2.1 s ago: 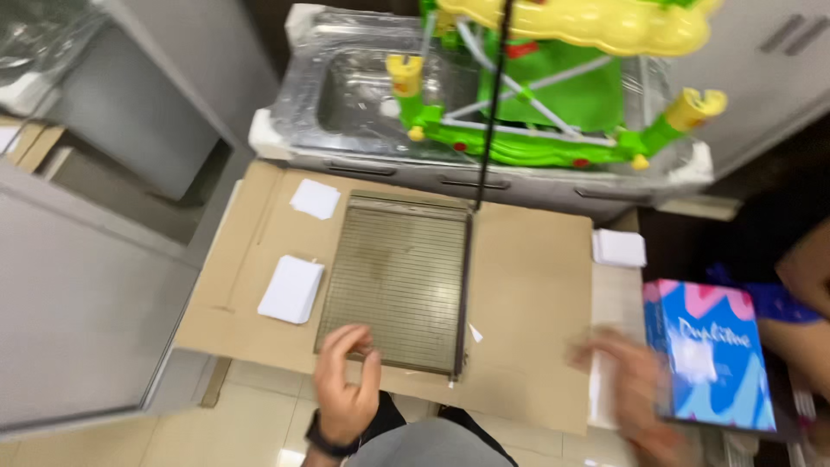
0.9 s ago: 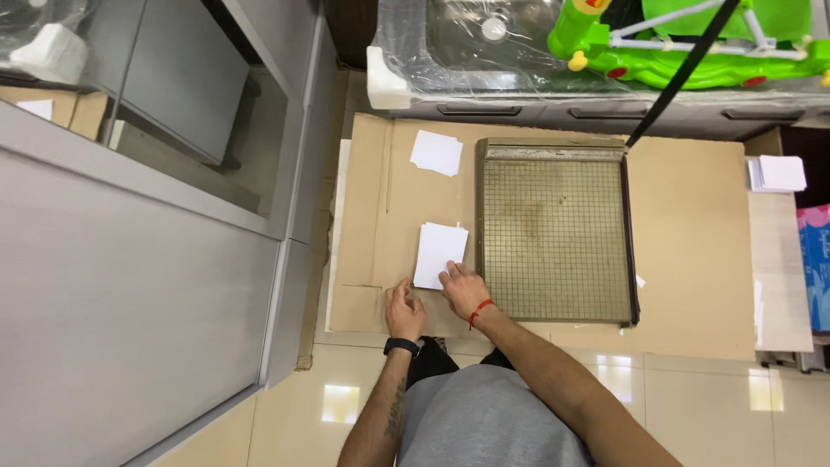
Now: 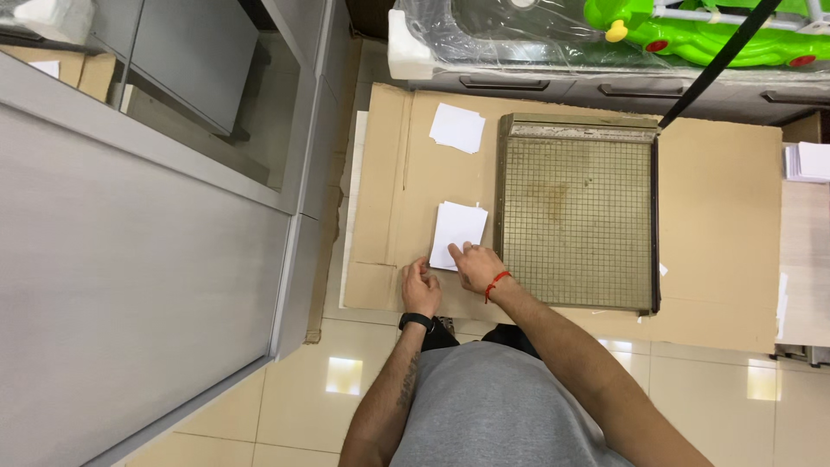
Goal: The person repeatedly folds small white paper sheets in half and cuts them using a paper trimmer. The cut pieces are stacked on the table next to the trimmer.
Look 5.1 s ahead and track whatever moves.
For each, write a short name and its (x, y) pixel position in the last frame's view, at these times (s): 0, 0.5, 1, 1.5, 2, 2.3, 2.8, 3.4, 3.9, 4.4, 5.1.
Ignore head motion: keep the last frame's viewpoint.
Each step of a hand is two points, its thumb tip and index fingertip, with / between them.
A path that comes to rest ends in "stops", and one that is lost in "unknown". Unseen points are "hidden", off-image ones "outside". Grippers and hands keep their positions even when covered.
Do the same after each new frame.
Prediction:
left hand: (433, 278)/(426, 260) (431, 275)/(426, 261) (434, 274)/(430, 265) (439, 263)/(437, 263) (440, 263)/(438, 263) (449, 267)/(442, 260) (451, 261)/(447, 255) stops
right hand: (459, 267)/(455, 253) (466, 268)/(467, 265) (467, 268)/(470, 265) (458, 270)/(463, 260) stops

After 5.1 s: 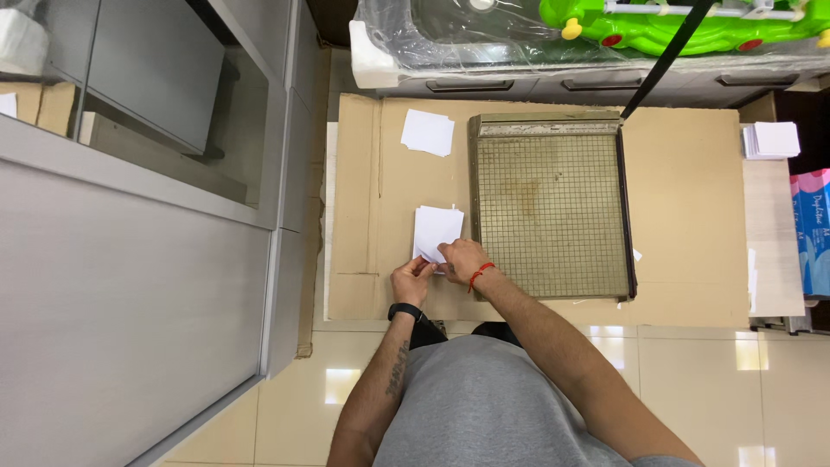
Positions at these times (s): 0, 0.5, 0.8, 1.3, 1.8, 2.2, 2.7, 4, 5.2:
small bunch of white paper sheets: (437, 233) (437, 234) (437, 234) (436, 236) (484, 243) (526, 253) (523, 246) (615, 229) (626, 147)
left hand: (435, 265)/(428, 256) (436, 266)/(428, 256) (435, 266)/(429, 256) (440, 265)/(431, 262) (446, 256)/(451, 253) (499, 254)/(505, 248) (497, 250)/(503, 248) (595, 230)/(587, 244) (624, 152)/(612, 132)
right hand: (442, 267)/(447, 258) (441, 266)/(446, 258) (443, 266)/(447, 259) (444, 264)/(445, 258) (499, 240)/(512, 212) (539, 261)/(541, 249) (544, 256)/(544, 251) (629, 240)/(628, 245) (623, 164)/(628, 173)

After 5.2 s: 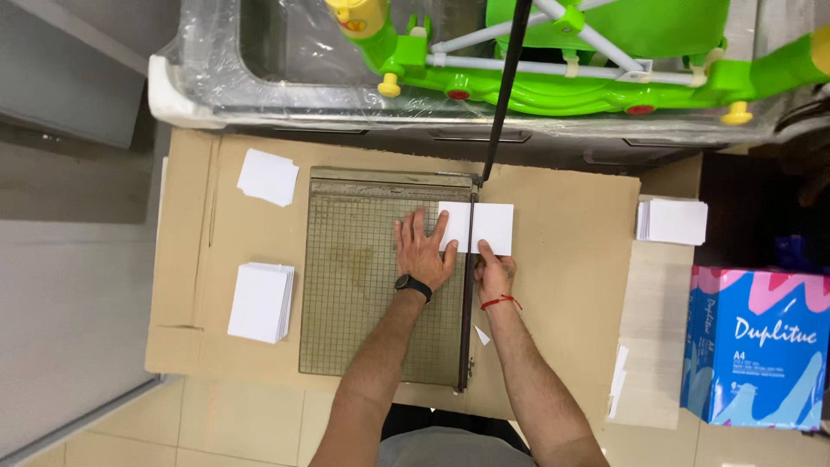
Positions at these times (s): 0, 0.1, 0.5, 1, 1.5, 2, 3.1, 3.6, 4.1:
left hand: (455, 242)/(447, 215) (457, 242)/(448, 215) (457, 241)/(451, 214) (456, 242)/(448, 214) (452, 242)/(445, 215) (452, 244)/(445, 216) (456, 246)/(461, 220) (460, 243)/(469, 217) (461, 251)/(463, 222)
right hand: (481, 241)/(488, 251) (482, 242)/(486, 253) (481, 242)/(484, 253) (481, 244)/(484, 247) (480, 244)/(484, 246) (479, 245)/(484, 247) (493, 280)/(491, 280) (539, 314)/(538, 311) (524, 23)/outside

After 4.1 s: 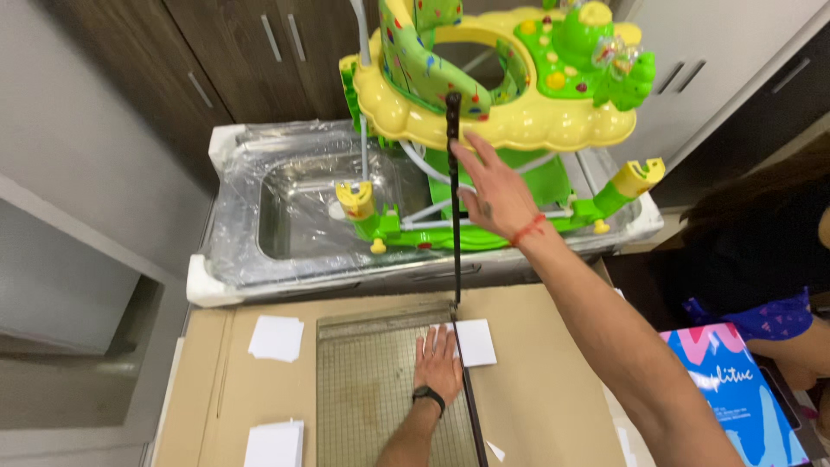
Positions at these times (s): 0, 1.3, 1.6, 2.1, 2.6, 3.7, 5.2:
black paper trimmer blade arm: (455, 201) (486, 407) (487, 405) (488, 408) (489, 412) (492, 423) (450, 206)
right hand: (463, 194)/(453, 157) outside outside outside outside outside (468, 357)/(471, 359)

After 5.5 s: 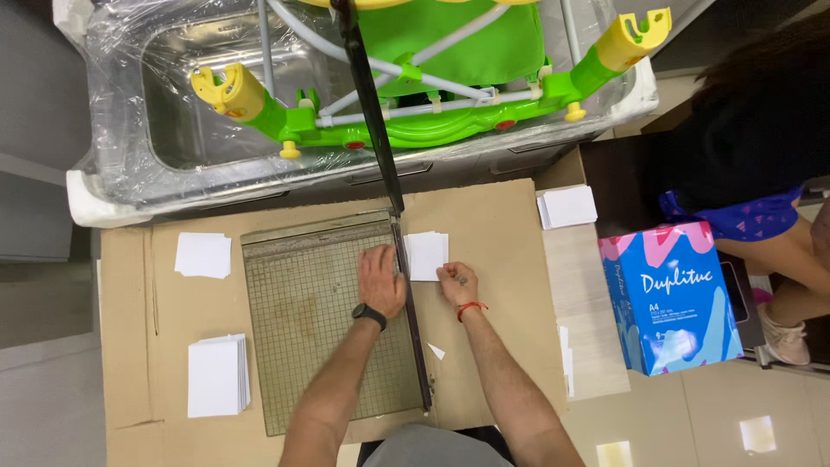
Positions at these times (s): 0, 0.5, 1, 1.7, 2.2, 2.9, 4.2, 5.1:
small bunch of white paper sheets: (418, 257) (461, 286) (537, 424) (399, 362) (372, 349) (377, 345) (549, 286) (566, 209)
left hand: (401, 277)/(395, 246) (459, 299)/(457, 269) (529, 425)/(536, 396) (378, 374)/(381, 364) (363, 354)/(366, 348) (367, 351)/(371, 345) (533, 288)/(530, 272) (554, 212)/(533, 203)
right hand: (440, 269)/(443, 269) (498, 379)/(496, 385) (543, 436)/(540, 436) (420, 365)/(421, 357) (383, 353)/(379, 347) (387, 348)/(384, 341) (570, 286)/(568, 277) (583, 210)/(594, 204)

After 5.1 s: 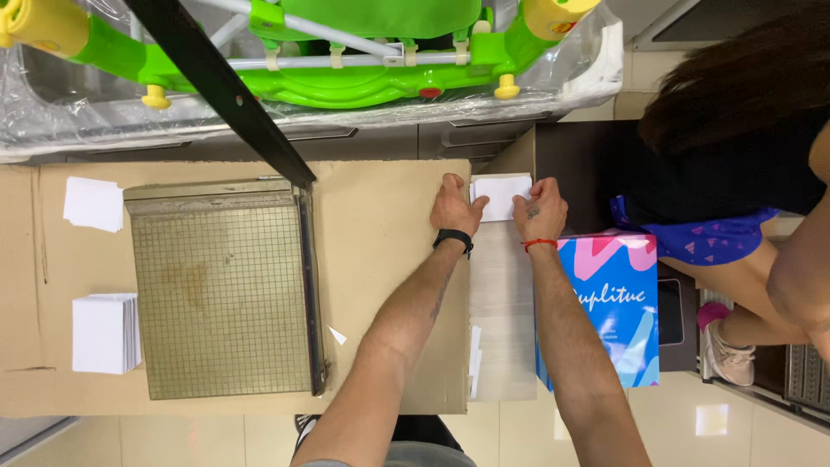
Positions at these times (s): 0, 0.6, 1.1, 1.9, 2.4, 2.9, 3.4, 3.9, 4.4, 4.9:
left hand: (485, 201)/(463, 187) (440, 425)/(413, 434) (333, 400)/(329, 405) (85, 373)/(78, 356) (83, 378)/(71, 364) (77, 373)/(78, 370) (69, 376)/(72, 369) (78, 370)/(80, 359) stops
right hand: (518, 202)/(530, 197) (436, 384)/(438, 380) (340, 350)/(342, 345) (113, 375)/(110, 357) (108, 375)/(110, 356) (117, 366)/(121, 352) (117, 369)/(128, 345) (117, 366)/(130, 343) (113, 365)/(125, 350) (109, 365)/(121, 352)

